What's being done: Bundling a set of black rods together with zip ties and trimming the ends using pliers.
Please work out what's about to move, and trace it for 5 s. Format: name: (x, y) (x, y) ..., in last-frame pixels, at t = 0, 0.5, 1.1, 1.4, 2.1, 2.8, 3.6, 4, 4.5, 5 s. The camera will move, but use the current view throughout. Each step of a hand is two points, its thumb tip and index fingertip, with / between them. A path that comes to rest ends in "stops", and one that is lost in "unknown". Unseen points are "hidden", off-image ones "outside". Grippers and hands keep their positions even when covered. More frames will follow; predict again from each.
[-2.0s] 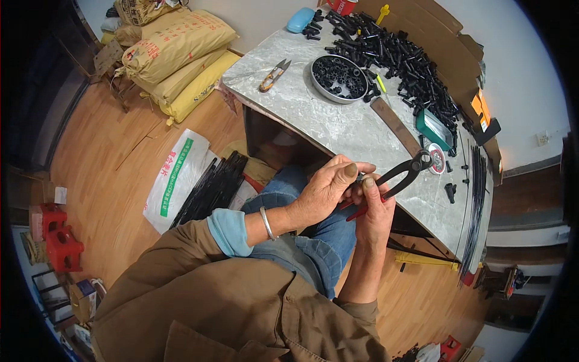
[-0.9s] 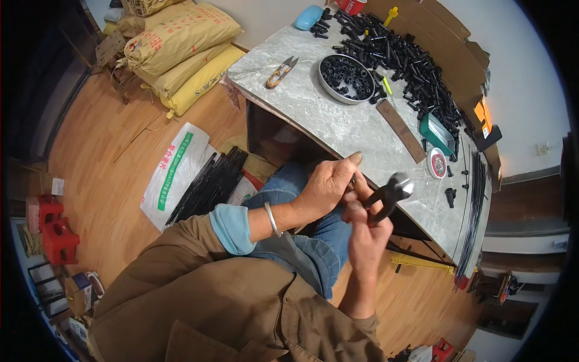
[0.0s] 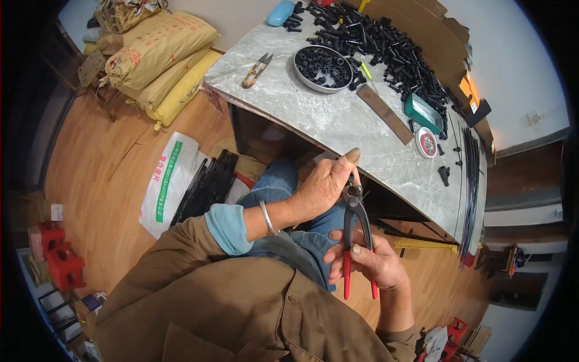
red-handled pliers: (357, 231) (356, 226) (375, 231) (364, 186) (403, 171) stops
tied bundle of black rods: (349, 182) (344, 191) (356, 192) (319, 209) (209, 187) hidden hidden hidden hidden hidden
bunch of long black rods: hidden hidden hidden hidden hidden (471, 185) (524, 189) (479, 151) (487, 60) (441, 78)
left hand: (354, 151)/(353, 193) (352, 160)/(346, 190) (362, 164)/(354, 193) (345, 123)/(367, 139) (205, 147)/(201, 149) (222, 167)/(221, 164) (363, 209)/(362, 210) (498, 166)/(493, 181) (534, 79)/(514, 90) (478, 50)/(459, 70)
right hand: (353, 246)/(334, 236) (351, 241)/(352, 239) (364, 243)/(360, 243) (359, 203)/(367, 199) (451, 173)/(455, 174) (470, 189)/(472, 196) (524, 187)/(524, 189) (477, 181)/(483, 183) (420, 108)/(410, 109) (449, 155)/(439, 151)

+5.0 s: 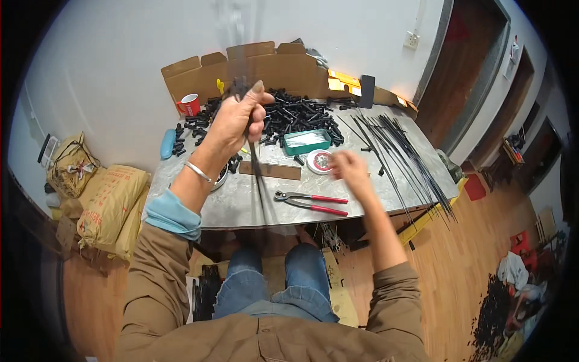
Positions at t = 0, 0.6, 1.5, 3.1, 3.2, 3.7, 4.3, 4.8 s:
bunch of long black rods: (246, 127) (271, 134) (284, 134) (254, 131) (254, 130) (256, 128) (280, 129) (262, 130)
single black rod: hidden (385, 176) (315, 165) (311, 119) (314, 119) (324, 123) (311, 159) (347, 109)
left hand: (248, 80)/(262, 102) (280, 94)/(295, 105) (293, 107)/(303, 119) (264, 96)/(263, 113) (266, 96)/(264, 113) (271, 102)/(267, 114) (300, 110)/(294, 127) (274, 97)/(276, 114)
right hand: (331, 158)/(327, 160) (390, 183)/(400, 185) (326, 221)/(325, 228) (330, 205)/(331, 210) (333, 204)/(333, 210) (352, 200)/(351, 205) (320, 173)/(319, 177) (360, 157)/(355, 164)

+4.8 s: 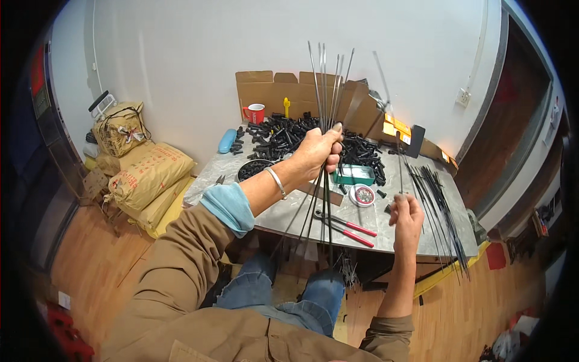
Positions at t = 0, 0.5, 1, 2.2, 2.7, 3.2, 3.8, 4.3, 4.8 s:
bunch of long black rods: (326, 152) (329, 154) (330, 145) (323, 161) (307, 166) (309, 203) (312, 215) (310, 202) (306, 187)
single black rod: (399, 152) (348, 193) hidden hidden hidden hidden hidden hidden hidden
left hand: (343, 127)/(341, 142) (336, 131)/(343, 138) (339, 140)/(344, 135) (327, 160)/(340, 169) (303, 166)/(319, 176) (313, 222)/(322, 226) (304, 250)/(323, 211) (320, 191)/(325, 188) (322, 188)/(327, 185)
right hand: (400, 196)/(395, 201) (352, 242)/(350, 243) (425, 218)/(422, 220) (336, 188)/(347, 161) (298, 181)/(296, 172) (332, 166)/(323, 153) (313, 190)/(303, 194) (305, 208)/(304, 193) (350, 176)/(352, 173)

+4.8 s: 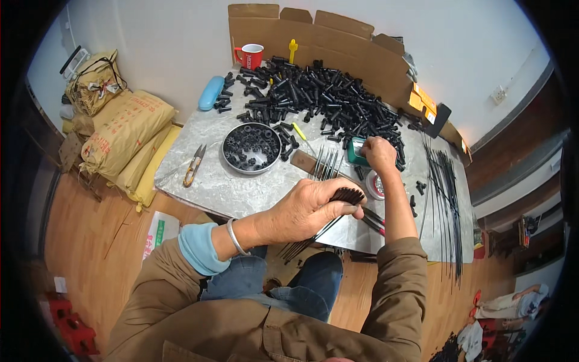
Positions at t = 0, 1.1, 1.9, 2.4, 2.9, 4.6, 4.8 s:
bunch of long black rods: (327, 199) (326, 217) (326, 219) (328, 222) (324, 224) hidden (318, 223)
left hand: (352, 206)/(358, 200) (351, 201)/(360, 197) (356, 203)/(364, 200) (363, 211)/(368, 205) (359, 211)/(366, 207) unknown
right hand: (364, 150)/(367, 147) (378, 204)/(374, 192) (382, 204)/(376, 191) (385, 206)/(385, 196) (372, 205)/(377, 197) (381, 149)/(382, 147) (374, 154)/(376, 152)

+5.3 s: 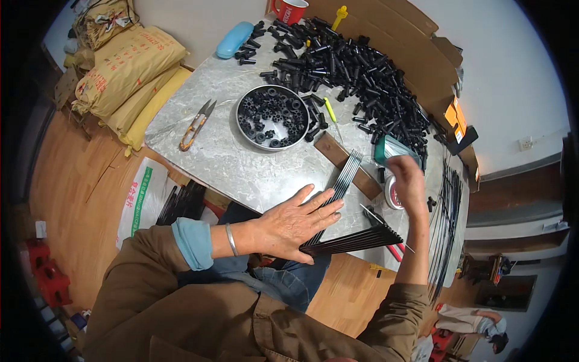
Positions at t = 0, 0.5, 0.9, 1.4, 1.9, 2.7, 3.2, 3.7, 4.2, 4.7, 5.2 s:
bunch of long black rods: (324, 228) (327, 218) (328, 208) stops
thin silver wire tie: (387, 229) (353, 232) (336, 229) (315, 224) (301, 224) (294, 224) (289, 223) (270, 221) (267, 227) (263, 234) (295, 239)
right hand: (390, 167)/(391, 163) (376, 181)/(374, 173) stops

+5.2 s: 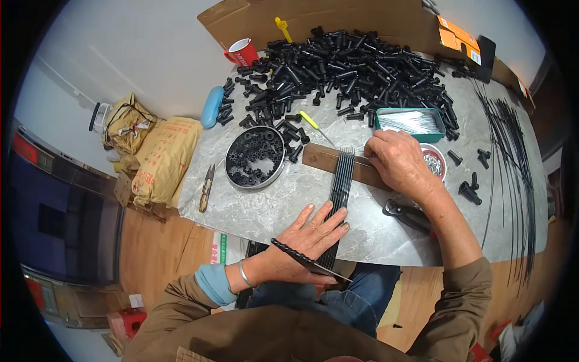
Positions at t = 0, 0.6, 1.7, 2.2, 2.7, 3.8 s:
bunch of long black rods: (335, 222) hidden (337, 231) (339, 240) stops
thin silver wire tie: (309, 261) hidden (392, 232) (391, 249) stops
thin silver wire tie: hidden hidden hidden hidden (412, 116) (370, 159)
right hand: (377, 157)/(377, 154) (376, 155)/(373, 152) (374, 149)/(374, 140) (409, 119)/(412, 115) (418, 120)/(418, 118) (391, 160)/(384, 158)

